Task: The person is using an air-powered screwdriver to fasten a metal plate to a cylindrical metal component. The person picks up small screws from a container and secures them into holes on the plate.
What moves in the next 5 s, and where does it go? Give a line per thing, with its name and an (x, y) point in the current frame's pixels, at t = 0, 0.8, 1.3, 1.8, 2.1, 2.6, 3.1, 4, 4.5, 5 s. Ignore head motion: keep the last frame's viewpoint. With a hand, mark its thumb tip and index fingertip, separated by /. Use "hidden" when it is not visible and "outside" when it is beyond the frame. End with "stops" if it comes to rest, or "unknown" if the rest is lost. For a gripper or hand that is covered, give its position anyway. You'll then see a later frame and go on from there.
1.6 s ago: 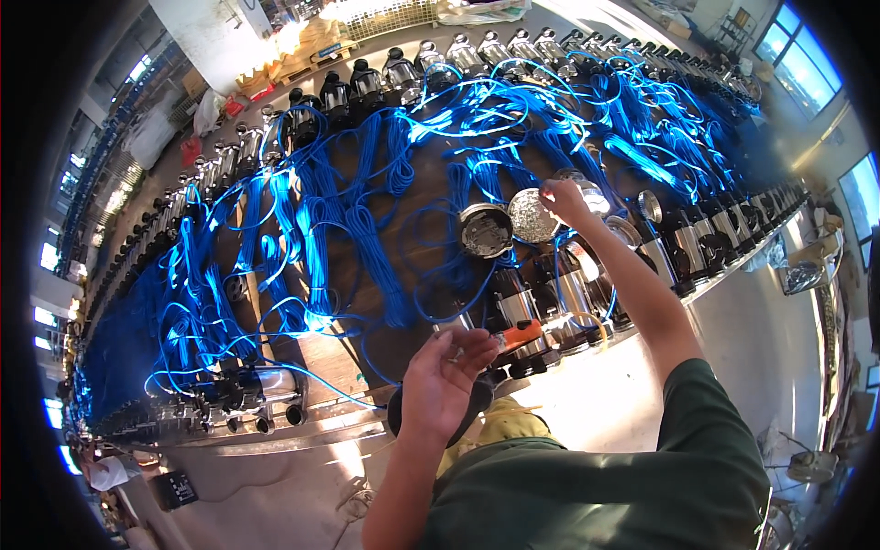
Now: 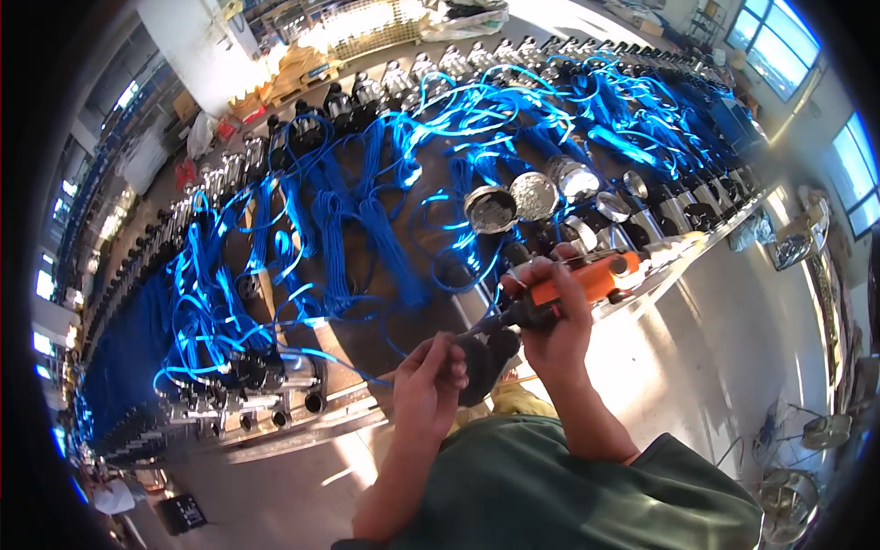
orange pneumatic screwdriver: (580, 285) (572, 318) (526, 289) (505, 292) (500, 297) (507, 297) (522, 338) (552, 358) (523, 374) (516, 385)
left hand: (436, 338)/(450, 335) (433, 334)/(448, 343) (459, 305)/(458, 322) (459, 379)/(413, 340) (478, 397)/(424, 352) (458, 388)/(421, 361) (396, 407)/(399, 393) (461, 407)/(474, 408) (449, 408)/(448, 391) (412, 401)/(418, 389)
right hand: (563, 268)/(562, 249) (539, 314)/(537, 268) (485, 293)/(485, 254) (459, 309)/(457, 281) (457, 314)/(455, 300) (461, 309)/(457, 278) (471, 349)/(469, 311) (518, 376)/(510, 339) (475, 387)/(473, 367) (471, 395)/(459, 382)

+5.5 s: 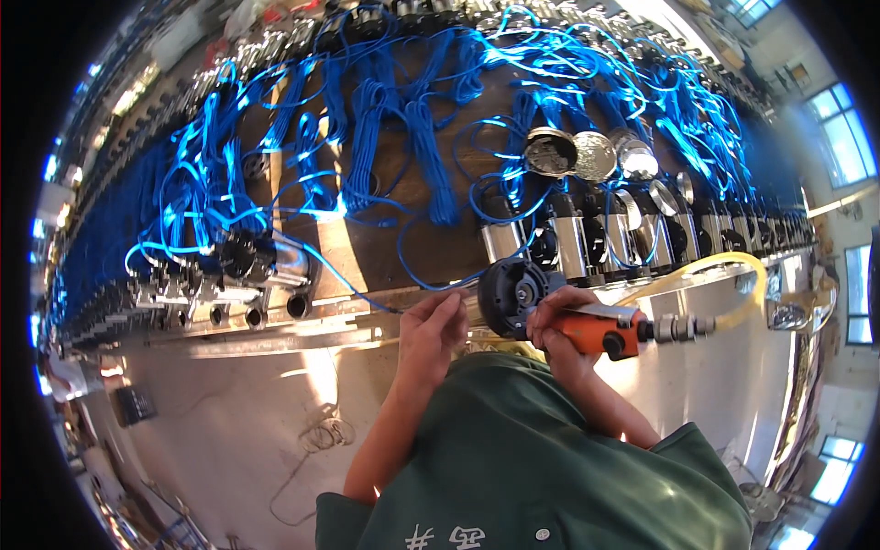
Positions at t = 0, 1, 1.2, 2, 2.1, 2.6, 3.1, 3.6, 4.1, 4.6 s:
orange pneumatic screwdriver: (598, 331) (636, 266) (612, 252) (596, 236) (589, 235) (633, 320) (667, 350) (704, 333) (717, 306) (712, 314)
left hand: (451, 298)/(461, 292) (502, 248)/(503, 269) (496, 248)/(497, 267) (447, 252)/(455, 251) (450, 250)/(457, 251) (530, 145)/(529, 155) (582, 160)/(578, 160) (608, 160)/(604, 164) (555, 243)/(565, 249) (555, 257)/(564, 265)
right hand: (540, 326)/(549, 297) (587, 256)/(602, 223) (566, 247)/(578, 217) (545, 240)/(552, 216) (537, 240)/(545, 220) (593, 297)/(604, 271) (642, 328)/(656, 316) (689, 315)/(693, 302) (695, 295)/(704, 270) (688, 301)/(696, 273)

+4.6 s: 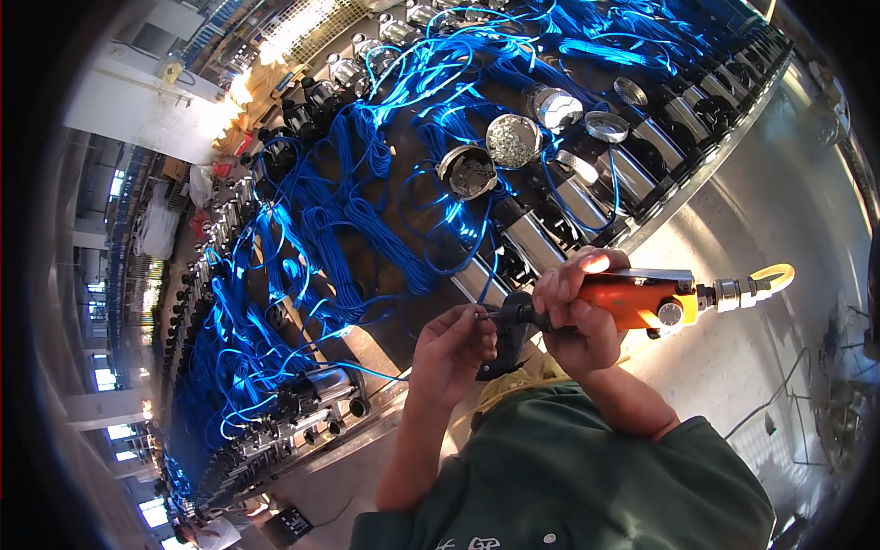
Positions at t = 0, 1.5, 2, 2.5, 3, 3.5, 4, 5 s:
orange pneumatic screwdriver: (633, 300) (568, 311) (575, 324) (539, 325) (514, 313) (497, 315) (594, 289) (568, 266)
left hand: (465, 311)/(481, 310) (416, 361)/(421, 355) (453, 361)/(457, 357) (447, 367)/(452, 363) (436, 349)/(449, 350) (420, 358)/(423, 350) (460, 342)/(467, 333) (496, 325)/(499, 299)
right hand: (583, 307)/(588, 261) (526, 329)/(520, 308) (522, 342)/(515, 299) (492, 351)/(484, 313) (471, 336)/(458, 306) (456, 341)/(444, 304) (546, 306)/(542, 254) (523, 288)/(519, 262)

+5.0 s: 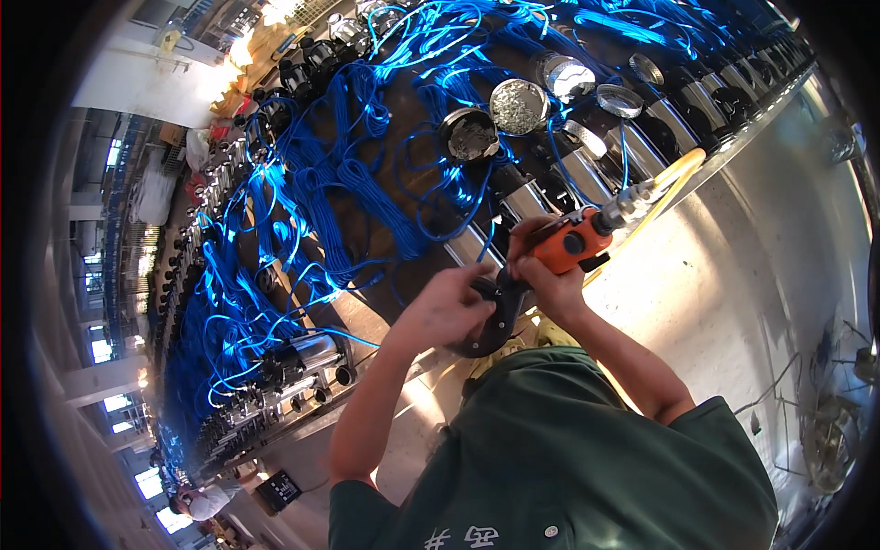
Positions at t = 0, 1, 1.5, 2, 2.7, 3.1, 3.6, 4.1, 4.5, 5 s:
orange pneumatic screwdriver: (569, 242) (676, 305) (631, 276) (630, 276) (627, 262) (636, 260) (675, 293) (673, 277) (666, 285) (691, 273)
round slotted metal plate: (584, 136) (520, 171) (474, 311) stops
left hand: (487, 300)/(493, 272) (500, 181)/(489, 155) (491, 347)/(454, 287) (507, 334)/(443, 288) (508, 332)/(435, 298) (500, 324)/(418, 284) (462, 150)/(465, 144) (443, 133)/(453, 131) (453, 131)/(456, 130) (418, 165)/(431, 171)
right hand: (519, 262)/(515, 234) (630, 293)/(632, 266) (588, 287)/(585, 252) (598, 286)/(594, 258) (599, 273)/(593, 248) (607, 270)/(603, 246) (649, 291)/(649, 274) (647, 278)/(646, 262) (638, 287)/(636, 268) (644, 265)/(656, 229)

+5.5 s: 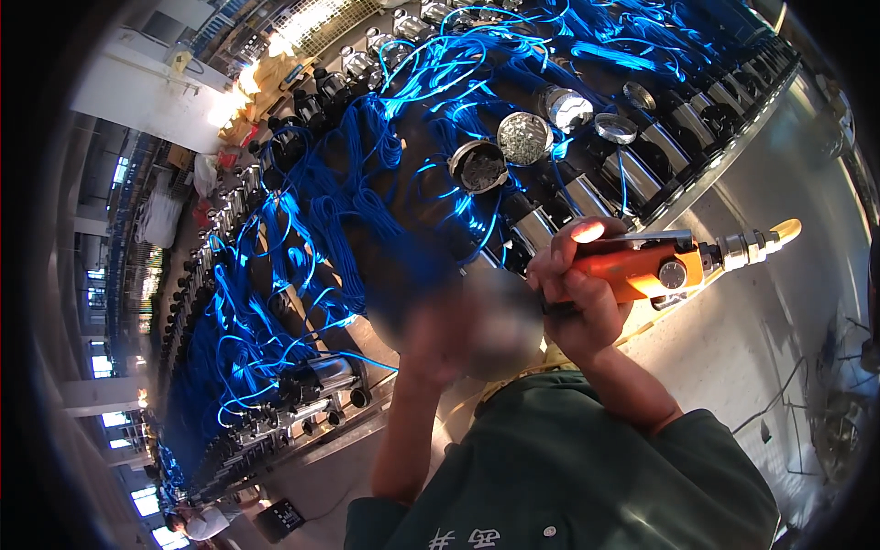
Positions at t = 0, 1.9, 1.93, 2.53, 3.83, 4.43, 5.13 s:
orange pneumatic screwdriver: (633, 271) (596, 255) (596, 255) (577, 286) (565, 282) (575, 286) (542, 258)
left hand: (458, 302)/(471, 296) (518, 356)/(459, 309) (517, 356)/(459, 308) (515, 357)/(460, 308) (435, 334)/(455, 332) (444, 319)/(463, 322) (449, 302)/(464, 293)
right hand: (580, 278)/(576, 237) (553, 282)/(554, 247) (554, 282)/(555, 247) (532, 307)/(534, 288) (521, 302)/(517, 258) (522, 306)/(524, 263) (496, 278)/(495, 248)

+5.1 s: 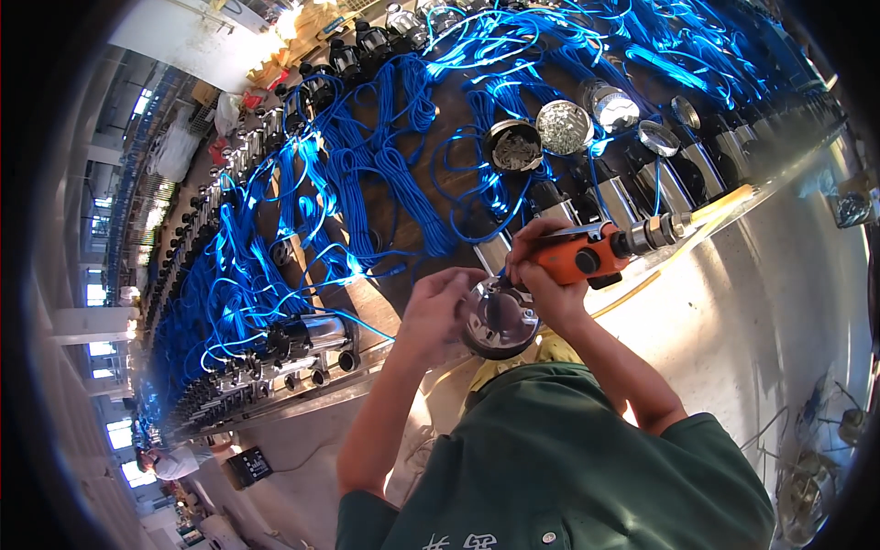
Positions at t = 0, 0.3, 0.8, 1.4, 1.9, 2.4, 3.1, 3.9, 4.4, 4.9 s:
orange pneumatic screwdriver: (575, 256) (549, 242) (605, 268) (623, 282) (610, 300) (599, 303) (610, 262) (646, 191) stops
steel cylindrical pump with black end: (498, 319) (498, 319) (498, 319) (498, 319) (498, 319) (498, 319) (501, 318) (436, 308) (368, 339) hidden
left hand: (463, 281)/(480, 274) (426, 293)/(441, 282) (448, 304)/(459, 298) (473, 317)/(487, 330) (468, 329)/(481, 333) (497, 347)/(500, 329) (504, 355)/(481, 316) (492, 333)/(474, 266) (398, 388)/(405, 372) (402, 325)/(404, 336)
right hand: (519, 265)/(526, 234) (499, 262)/(499, 250) (540, 277)/(542, 227) (568, 298)/(566, 249) (551, 320)/(559, 277) (540, 319)/(543, 279) (549, 276)/(553, 233) (592, 246)/(574, 250) (378, 321)/(378, 290) (397, 331)/(390, 290)

